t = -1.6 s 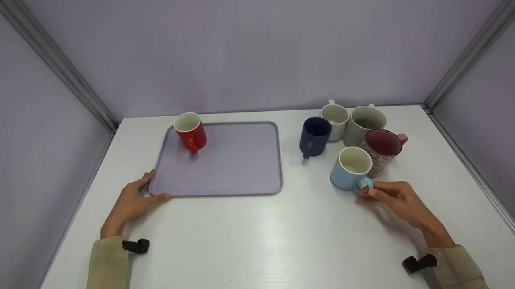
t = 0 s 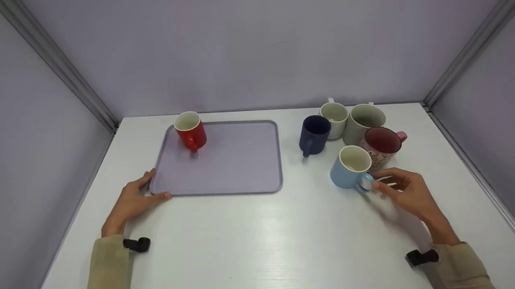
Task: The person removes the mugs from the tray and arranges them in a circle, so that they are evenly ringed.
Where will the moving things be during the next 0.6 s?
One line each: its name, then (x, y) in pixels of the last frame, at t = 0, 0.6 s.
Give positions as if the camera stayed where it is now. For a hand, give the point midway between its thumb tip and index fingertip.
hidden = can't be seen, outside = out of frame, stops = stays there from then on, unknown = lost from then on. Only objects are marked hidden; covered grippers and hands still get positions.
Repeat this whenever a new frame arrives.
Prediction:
right hand: (372, 179) (318, 146)

